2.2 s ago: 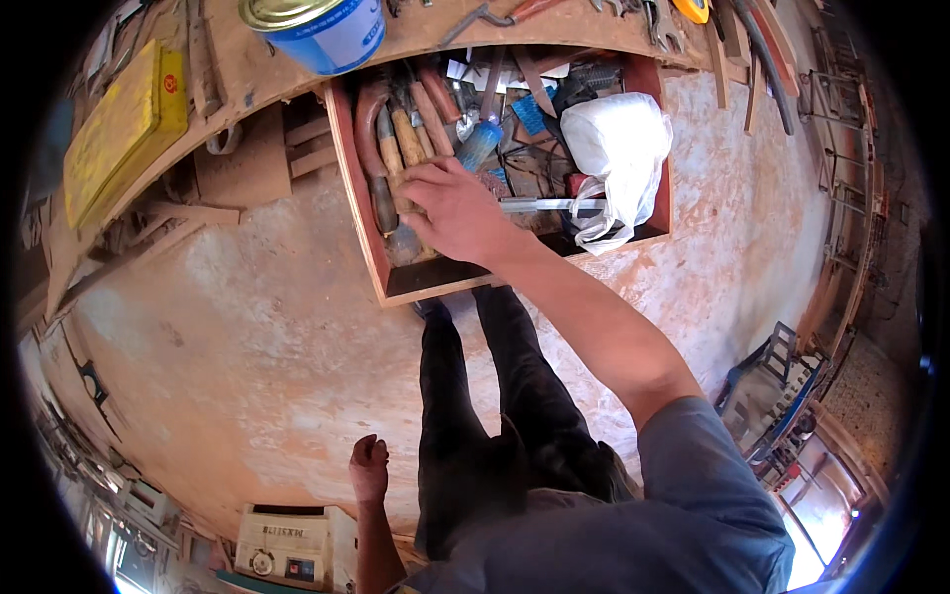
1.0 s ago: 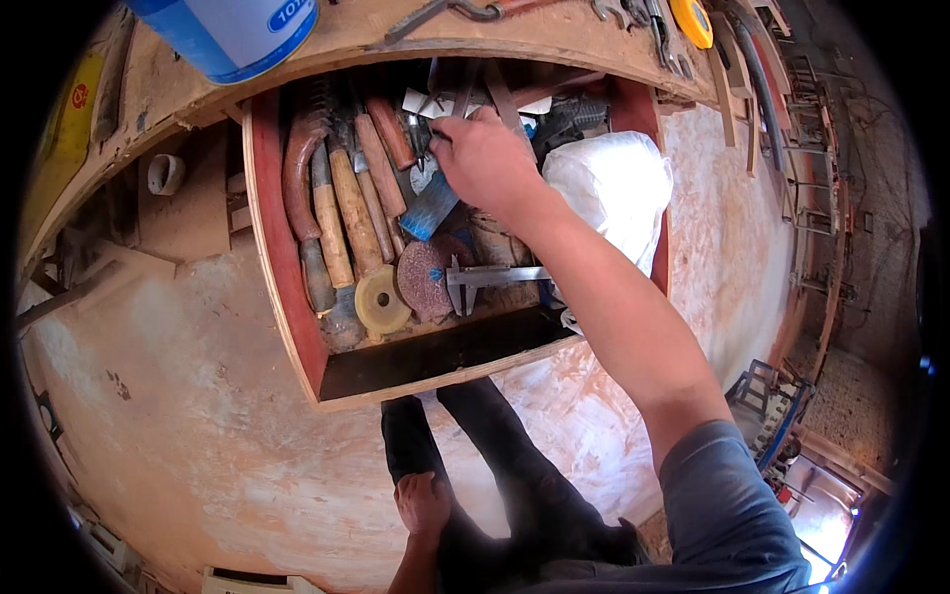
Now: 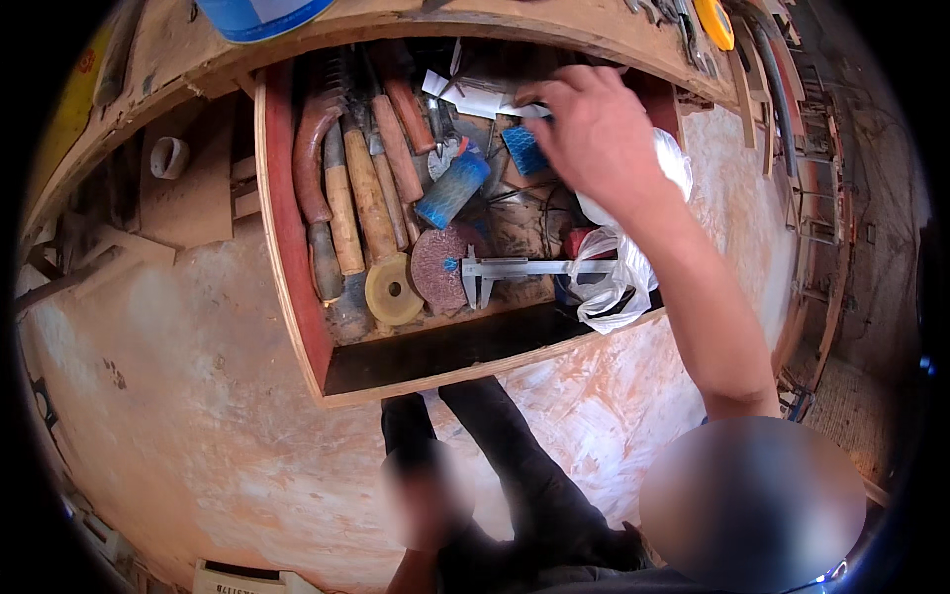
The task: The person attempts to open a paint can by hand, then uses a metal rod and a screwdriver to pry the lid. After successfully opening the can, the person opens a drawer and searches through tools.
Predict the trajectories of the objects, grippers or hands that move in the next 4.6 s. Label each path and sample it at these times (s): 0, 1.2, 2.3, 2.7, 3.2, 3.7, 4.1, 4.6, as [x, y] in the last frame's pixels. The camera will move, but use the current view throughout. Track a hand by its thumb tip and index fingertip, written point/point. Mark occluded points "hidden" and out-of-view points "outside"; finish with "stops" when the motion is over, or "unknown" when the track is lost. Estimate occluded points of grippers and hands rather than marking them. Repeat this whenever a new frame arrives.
saw with curved reddish-brown handle: [309, 160] [309, 160] [309, 160] [309, 135] [342, 134] [306, 157] stops
file with light wooden handle: [343, 217] [343, 217] [343, 217] [348, 233] [353, 252] [346, 237] [340, 226] [340, 226]
tool with thick yellowish wooden handle: [370, 198] [359, 167] [379, 162] [374, 145] [379, 133] [373, 189] [370, 235] [370, 235]
tool with pinkish wooden handle: [396, 148] [396, 148] [396, 148] [396, 148] [396, 148] [396, 148] [385, 120] [356, 153]
tool with red-orange wooden handle: [410, 116] [410, 116] [410, 116] [410, 116] [410, 116] [410, 116] [398, 94] [376, 113]
cylinder in blue mesh sleeve: [453, 189] [475, 181] [465, 185] stops
right hand: [530, 119]/[542, 99] [373, 233]/[373, 198] [377, 221]/[378, 192] [332, 227]/[310, 213] [358, 216]/[354, 205] [336, 217]/[329, 191] [388, 153]/[413, 103] [367, 156]/[389, 148]

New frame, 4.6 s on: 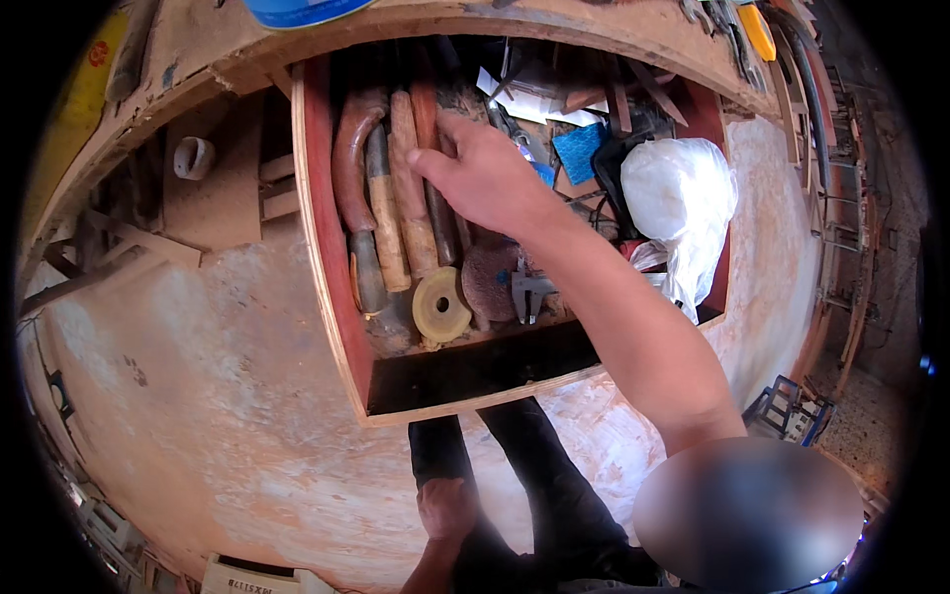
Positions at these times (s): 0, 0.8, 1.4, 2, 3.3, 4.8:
white plastic bag: [680, 211] [680, 211] [680, 211] [680, 211] [680, 211] [661, 217]
wooden tool drawer: [512, 227] [512, 227] [512, 227] [512, 227] [520, 228] [559, 218]
left hand: [465, 488]/[462, 487] [463, 487]/[461, 482] [466, 493]/[465, 488] [469, 491]/[468, 487] [356, 343]/[341, 333] [562, 295]/[554, 260]
right hand: [414, 161]/[435, 153] [485, 130]/[488, 119] [480, 87]/[476, 68] [531, 76]/[526, 55] [652, 250]/[680, 180] [654, 208]/[649, 137]

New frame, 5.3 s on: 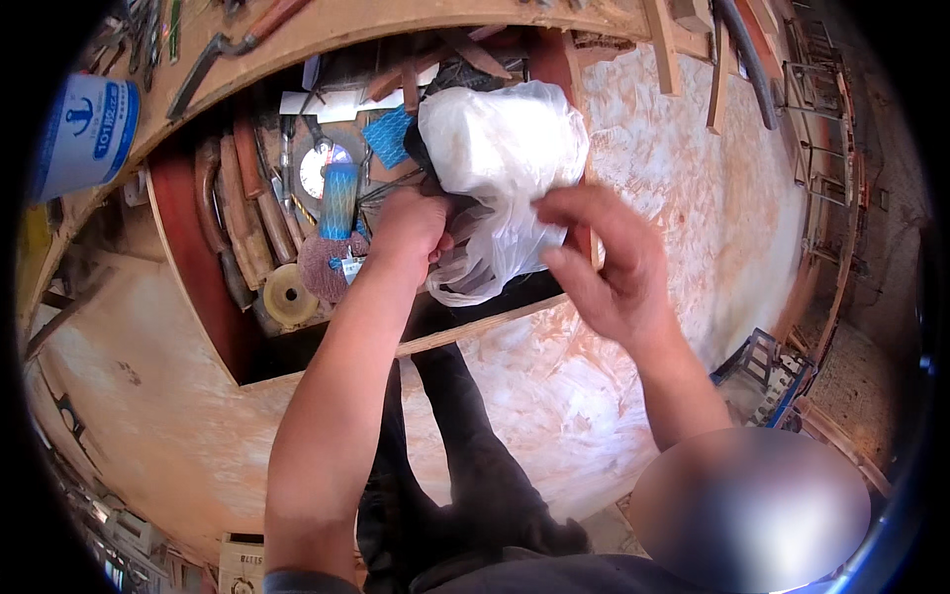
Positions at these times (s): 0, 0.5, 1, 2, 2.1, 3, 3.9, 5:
dark green-handled scissors: hidden hidden [380, 207] [585, 430] [621, 408] hidden hidden hidden
left hand: [448, 199]/[456, 203] [468, 192]/[463, 196] [368, 228]/[368, 230] [430, 511]/[432, 484] [315, 553]/[276, 520] unknown
right hand: [541, 260]/[545, 208] [467, 329]/[466, 297] [475, 258]/[470, 220] [577, 452]/[542, 455] [604, 443]/[573, 441] [79, 433]/[86, 367] unknown

